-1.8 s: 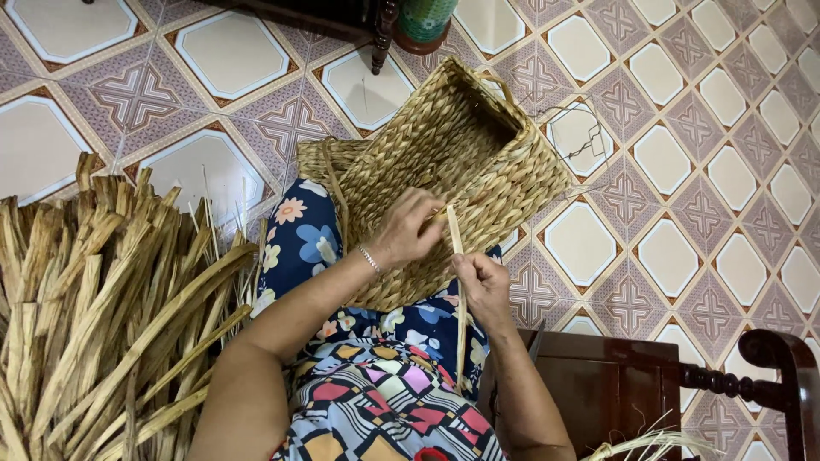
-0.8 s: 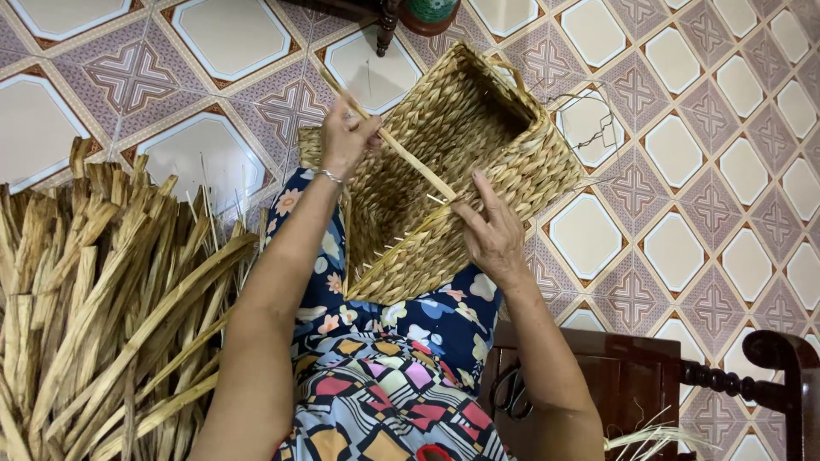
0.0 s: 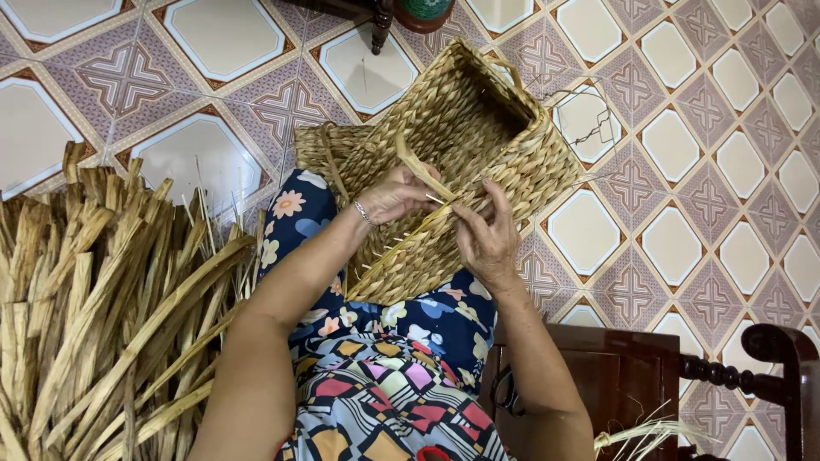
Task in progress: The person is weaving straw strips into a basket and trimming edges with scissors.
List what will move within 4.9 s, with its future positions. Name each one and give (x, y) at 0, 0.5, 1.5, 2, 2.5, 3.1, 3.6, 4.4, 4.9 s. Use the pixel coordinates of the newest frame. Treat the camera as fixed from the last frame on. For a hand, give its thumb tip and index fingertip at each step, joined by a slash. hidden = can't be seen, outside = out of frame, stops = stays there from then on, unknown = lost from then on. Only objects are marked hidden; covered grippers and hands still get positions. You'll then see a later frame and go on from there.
flat pale straw strip: (404, 151) (408, 140) (469, 255) (473, 275) (449, 266) (421, 271) (404, 141) (415, 133) (411, 155)
left hand: (431, 190)/(437, 175) (446, 200)/(448, 180) (445, 201)/(452, 196) (444, 206)/(451, 202) (442, 206)/(436, 204) (447, 226)/(442, 198) (409, 138)/(406, 123) (400, 132)/(413, 132) (452, 189)/(453, 169)
right hand: (461, 219)/(457, 204) (450, 211)/(461, 205) (479, 291)/(482, 290) (492, 340)/(497, 331) (443, 238)/(451, 258) (427, 247)/(436, 261) (474, 184)/(479, 165) (470, 197)/(486, 158) (466, 198)/(497, 180)

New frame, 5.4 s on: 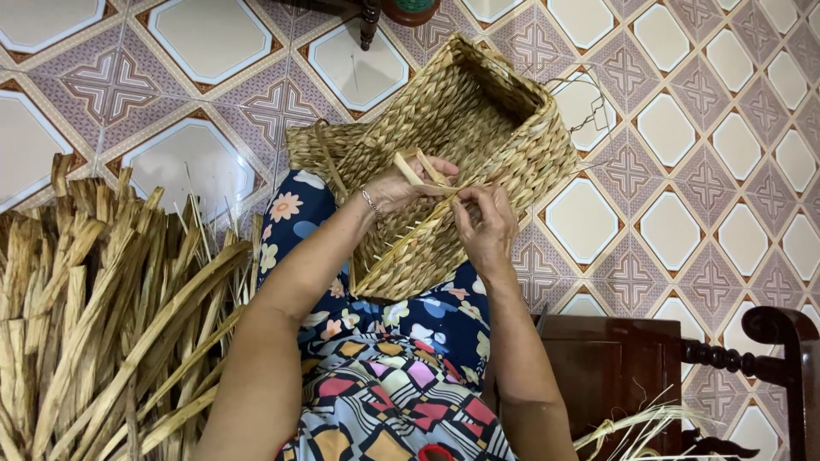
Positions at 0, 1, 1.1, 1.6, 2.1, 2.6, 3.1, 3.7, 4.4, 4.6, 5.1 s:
flat pale straw strip: (402, 160) (416, 155) (413, 151) (472, 247) (460, 257) (449, 256) (377, 142) (394, 140) (412, 158) (416, 155) (412, 172)
left hand: (445, 184)/(453, 170) (449, 189)/(460, 172) (444, 180)/(456, 172) (445, 208)/(450, 187) (444, 206)/(444, 206) (440, 206)/(435, 207) (427, 173)/(431, 187) (387, 151)/(387, 116) (436, 187)/(439, 174) (442, 189)/(443, 176) (447, 200)/(450, 181)
right hand: (455, 204)/(464, 195) (458, 200)/(461, 204) (455, 202)/(460, 205) (499, 293)/(500, 292) (463, 274)/(470, 244) (446, 248)/(448, 263) (467, 182)/(471, 158) (451, 202)/(459, 166) (452, 202)/(474, 171) (454, 202)/(466, 196) (450, 206)/(455, 200)

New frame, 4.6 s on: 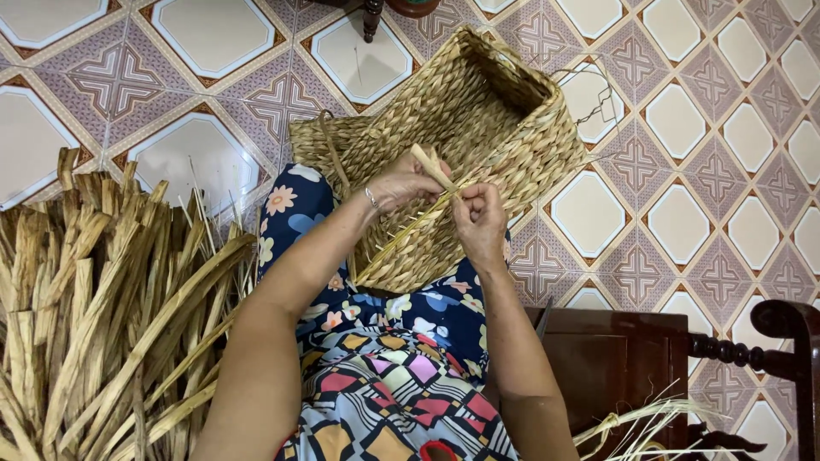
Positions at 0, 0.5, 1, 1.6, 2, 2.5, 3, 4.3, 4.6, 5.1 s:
flat pale straw strip: (418, 151) (414, 168) (421, 164) (455, 253) (452, 250) (439, 250) (364, 174) (404, 172) (415, 169) (412, 166)
left hand: (443, 185)/(445, 172) (449, 196)/(452, 177) (439, 182)/(442, 173) (437, 198)/(443, 191) (436, 206)/(437, 196) (430, 201)/(425, 198) (420, 185)/(426, 192) (421, 188)/(424, 179) (432, 187)/(434, 178) (431, 180)/(438, 174)
right hand: (456, 198)/(468, 192) (452, 202)/(457, 196) (449, 199)/(452, 203) (477, 311)/(478, 314) (446, 238)/(441, 232) (432, 244)/(442, 261) (445, 193)/(447, 170) (449, 208)/(441, 195) (449, 207)/(448, 199) (442, 200)/(451, 191)

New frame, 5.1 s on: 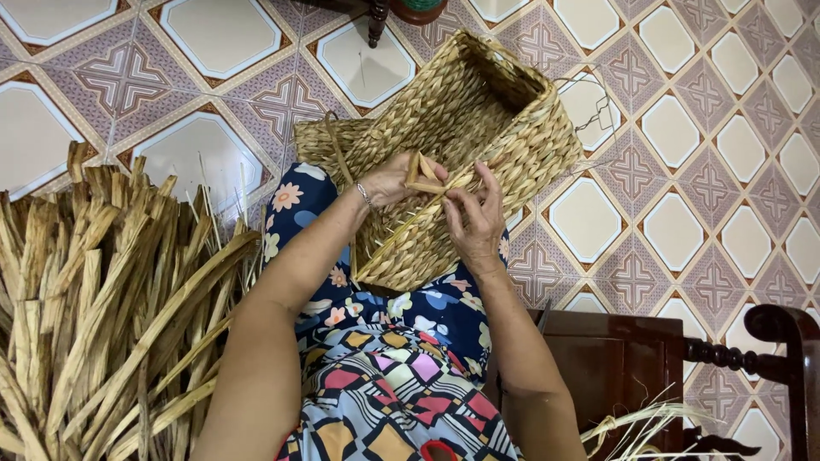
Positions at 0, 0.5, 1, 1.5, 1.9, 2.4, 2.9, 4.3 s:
flat pale straw strip: (415, 166) (423, 171) (422, 170) (424, 179) (428, 176) (463, 234) (454, 249) (423, 198)
left hand: (434, 181)/(441, 175) (446, 191)/(447, 186) (443, 191)/(448, 182) (446, 190)/(445, 180) (446, 181)/(449, 176) (439, 196)/(449, 171) (439, 191)/(441, 190) (419, 201)/(421, 205)
right hand: (445, 201)/(454, 192) (445, 205)/(455, 197) (446, 209)/(457, 199) (451, 204)/(461, 200) (466, 196)/(465, 207) (480, 272)/(484, 276) (464, 239)/(460, 238) (439, 225)/(446, 234)

